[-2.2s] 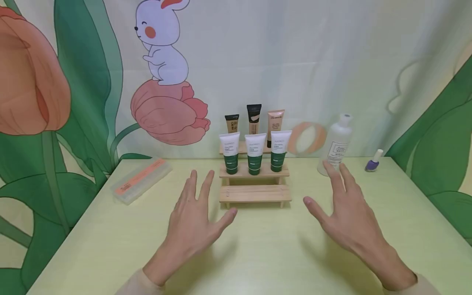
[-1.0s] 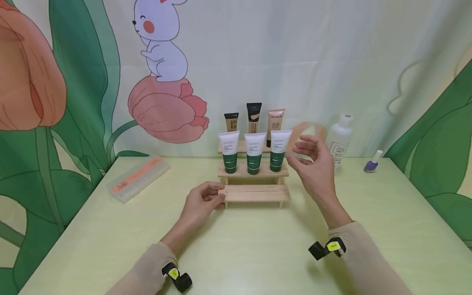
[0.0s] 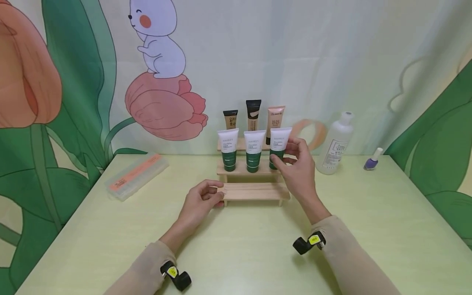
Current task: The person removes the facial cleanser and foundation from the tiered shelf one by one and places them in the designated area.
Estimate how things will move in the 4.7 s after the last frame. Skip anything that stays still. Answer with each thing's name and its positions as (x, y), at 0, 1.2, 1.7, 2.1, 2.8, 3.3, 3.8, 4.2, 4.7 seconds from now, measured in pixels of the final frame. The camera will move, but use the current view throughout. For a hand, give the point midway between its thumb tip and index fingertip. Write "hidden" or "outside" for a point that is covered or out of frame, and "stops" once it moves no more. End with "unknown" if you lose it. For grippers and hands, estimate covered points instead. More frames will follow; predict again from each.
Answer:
white and green cleanser tube: (278, 148) (351, 134) (397, 140) (417, 146) (420, 170) (408, 187) (397, 193) (395, 193) (397, 197)
right hand: (275, 148) (341, 135) (379, 140) (396, 146) (403, 167) (390, 181) (380, 189) stops

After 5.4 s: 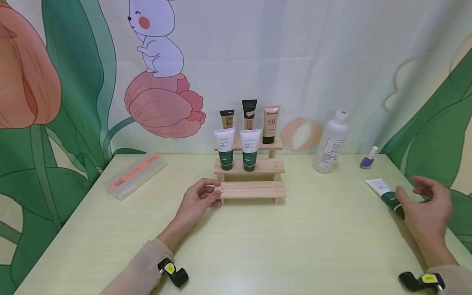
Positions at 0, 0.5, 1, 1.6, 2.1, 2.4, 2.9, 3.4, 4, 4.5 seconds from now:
white and green cleanser tube: (250, 150) (250, 150) (250, 150) (250, 150) (250, 150) (250, 151) (250, 151) (254, 146) (273, 136) (302, 126)
right hand: (392, 179) (371, 163) (325, 145) (278, 141) (256, 144) (251, 147) (249, 150) (252, 146) (270, 137) (296, 127)

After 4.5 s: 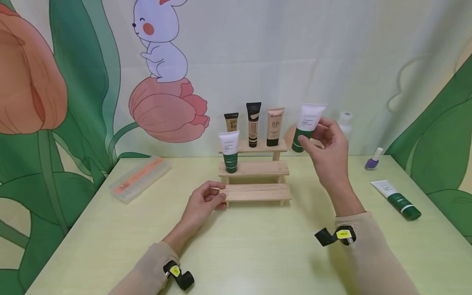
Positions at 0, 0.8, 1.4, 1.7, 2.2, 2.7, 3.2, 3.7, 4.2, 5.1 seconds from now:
white and green cleanser tube: (306, 128) (365, 130) (370, 158) (369, 170) (366, 187) (360, 191) (357, 194) (358, 196) stops
right hand: (300, 129) (355, 133) (360, 158) (359, 169) (357, 183) (350, 187) (347, 189) (351, 188) (363, 180) (339, 173)

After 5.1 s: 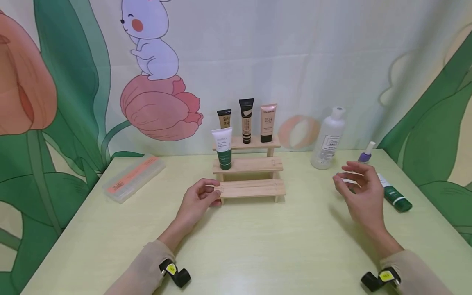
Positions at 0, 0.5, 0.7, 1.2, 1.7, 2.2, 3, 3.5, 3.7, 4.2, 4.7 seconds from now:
white and green cleanser tube: (223, 148) (223, 148) (223, 148) (223, 148) (224, 149) (225, 150) (248, 143) (286, 138) (299, 137) (322, 142) (334, 151)
right hand: (333, 168) (287, 156) (270, 155) (243, 150) (228, 147) (227, 149) (249, 143) (283, 140) (295, 139) (316, 142) (328, 150)

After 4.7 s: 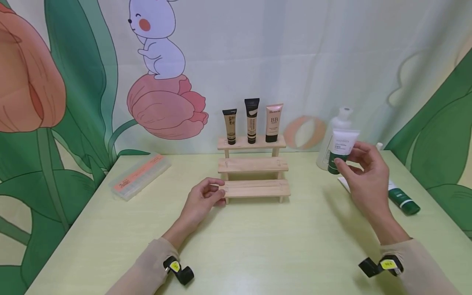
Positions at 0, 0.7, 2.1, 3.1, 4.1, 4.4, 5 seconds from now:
white and green cleanser tube: (340, 152) (332, 170) (316, 193) (318, 196) stops
right hand: (334, 150) (327, 168) (312, 184) (325, 168) (289, 130) (281, 124) (273, 123)

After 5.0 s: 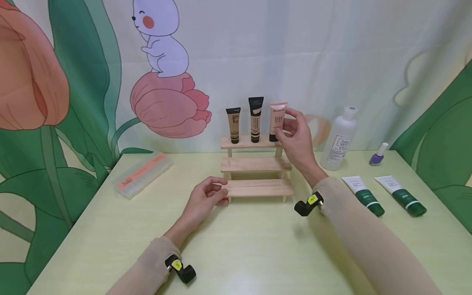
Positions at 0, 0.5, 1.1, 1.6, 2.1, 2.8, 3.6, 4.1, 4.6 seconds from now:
pink BB cream tube: (277, 122) (277, 122) (288, 123) (314, 124) (347, 125) (400, 137) (438, 190) (444, 232) (437, 246)
right hand: (276, 122) (276, 123) (286, 123) (310, 124) (340, 126) (390, 139) (424, 186) (431, 220) (422, 230)

